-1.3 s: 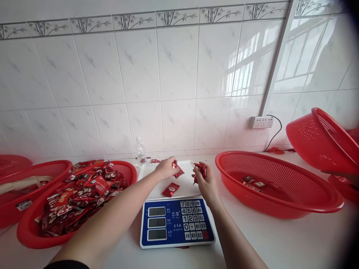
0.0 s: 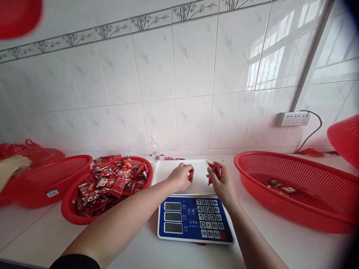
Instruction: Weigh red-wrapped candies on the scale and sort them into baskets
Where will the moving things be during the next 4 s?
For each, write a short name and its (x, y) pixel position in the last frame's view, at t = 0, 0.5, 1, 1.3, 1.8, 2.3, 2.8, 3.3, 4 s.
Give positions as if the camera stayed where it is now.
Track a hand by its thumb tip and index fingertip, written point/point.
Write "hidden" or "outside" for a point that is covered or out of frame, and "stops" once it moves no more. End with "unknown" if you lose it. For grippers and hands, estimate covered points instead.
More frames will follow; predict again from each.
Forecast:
handful of red-wrapped candies: (215, 172) (212, 173) (210, 172) (203, 176) (195, 185) (189, 182) stops
bunch of red-wrapped candies: (190, 176) (141, 154) (69, 164) hidden hidden hidden hidden hidden hidden
left hand: (188, 183)/(194, 175) (137, 160)/(146, 151) (74, 160)/(72, 151) (107, 152)/(105, 144) (197, 191)/(199, 180) (151, 168)/(153, 166) (137, 176)/(142, 171) (141, 179)/(143, 179) (139, 161)/(139, 167)
right hand: (209, 168)/(211, 163) (207, 169)/(210, 165) (205, 169)/(211, 165) (198, 175)/(203, 163) (200, 177)/(200, 169) (198, 177)/(194, 174) stops

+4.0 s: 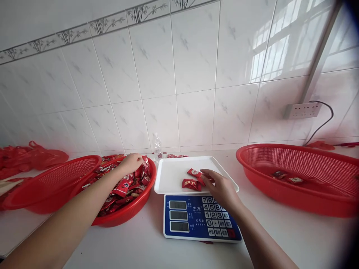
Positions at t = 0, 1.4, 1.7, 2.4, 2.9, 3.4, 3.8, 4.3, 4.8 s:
red and white candy packet: hidden hidden hidden hidden hidden hidden (146, 172) (150, 167) (155, 165)
left hand: (142, 160)/(142, 166) (146, 188)/(145, 184) (147, 180)/(145, 179) (149, 161)/(148, 164) (145, 174)/(144, 175) (144, 182)/(148, 179) (146, 173)/(140, 172) (151, 156)/(150, 159) (157, 156)/(157, 157)

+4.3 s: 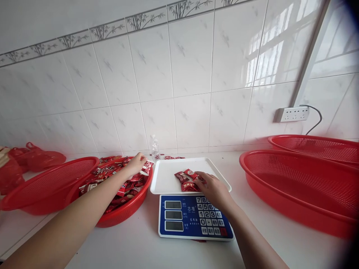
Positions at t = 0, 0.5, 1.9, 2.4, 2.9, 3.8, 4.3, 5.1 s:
handful of red-wrapped candies: (188, 181) (188, 181) (188, 181) (188, 181) (188, 181) (188, 181) (175, 178) hidden
dark red candy packet: hidden hidden (156, 166) (183, 180) hidden hidden hidden hidden
left hand: (148, 157)/(147, 160) (153, 157)/(153, 158) (153, 158)/(154, 165) (178, 172)/(180, 164) (165, 185)/(168, 181) (164, 182)/(167, 179) (160, 181)/(164, 178) (164, 183)/(168, 181)
right hand: (196, 178)/(195, 173) (196, 179)/(194, 173) (197, 179)/(194, 173) (200, 175)/(198, 169) (186, 181)/(183, 178) (264, 155)/(270, 155) (168, 182)/(170, 170) (225, 155)/(226, 148)

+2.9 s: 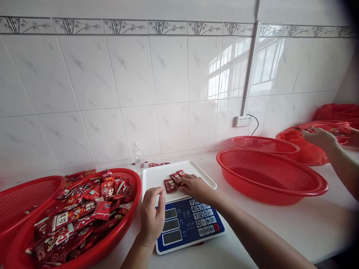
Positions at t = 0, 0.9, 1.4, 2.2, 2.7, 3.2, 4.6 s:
handful of red-wrapped candies: (175, 181) (175, 181) (167, 186) hidden hidden hidden hidden
left hand: (162, 195)/(165, 190) (160, 193)/(162, 188) (156, 192)/(159, 188) (160, 193)/(164, 190) (158, 192)/(162, 190) (163, 206)/(165, 213) (169, 179)/(171, 175)
right hand: (179, 187)/(175, 184) (237, 153)/(239, 153) (160, 191)/(160, 178) (209, 157)/(209, 150) (196, 165)/(193, 156) (126, 215)/(112, 200) (177, 170)/(175, 170)

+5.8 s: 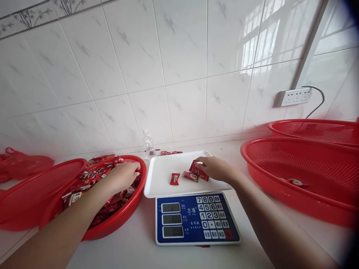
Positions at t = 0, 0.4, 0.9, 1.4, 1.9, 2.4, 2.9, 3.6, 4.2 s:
small bunch of red candy packets: (199, 171) (198, 170) (198, 170) (193, 180) (198, 170) (198, 171) (197, 172) (196, 173) (194, 173)
red and white candy packet: hidden hidden (146, 161) (175, 168) (175, 171) stops
left hand: (137, 172)/(137, 177) (133, 183)/(136, 180) (146, 162)/(147, 161) (174, 168)/(174, 168) (139, 170)/(139, 169) (135, 185)/(135, 184) (171, 160)/(171, 159) (178, 169)/(178, 161) (182, 178)/(175, 163)
right hand: (199, 163)/(197, 163) (196, 164)/(194, 157) (197, 167)/(193, 159) (193, 184)/(186, 183) (200, 170)/(193, 169) (196, 170)/(192, 167) (197, 177)/(190, 170) (197, 180)/(190, 173) (195, 179)/(188, 170)

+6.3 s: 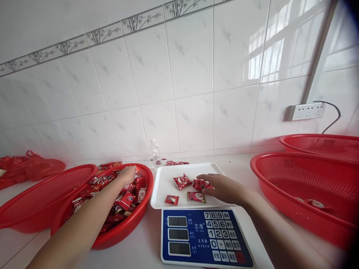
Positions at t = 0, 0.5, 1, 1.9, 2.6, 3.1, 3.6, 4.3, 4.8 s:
small bunch of red candy packets: (203, 185) (204, 186) (205, 186) (164, 154) (96, 181) (56, 196) stops
bright red candy packet: (136, 171) (174, 166) hidden hidden hidden hidden hidden hidden hidden
pair of red candy packets: hidden hidden hidden hidden hidden hidden (147, 167) (176, 188) (176, 188)
left hand: (137, 171)/(136, 173) (173, 170)/(172, 174) (211, 202)/(202, 176) (170, 154)/(168, 153) unknown
right hand: (204, 189)/(197, 178) (205, 187)/(198, 177) (208, 184)/(204, 185) (209, 181)/(204, 173) (206, 185)/(202, 177) (206, 187)/(200, 178) (206, 188)/(199, 178) (187, 200)/(180, 198) (192, 197)/(187, 190)

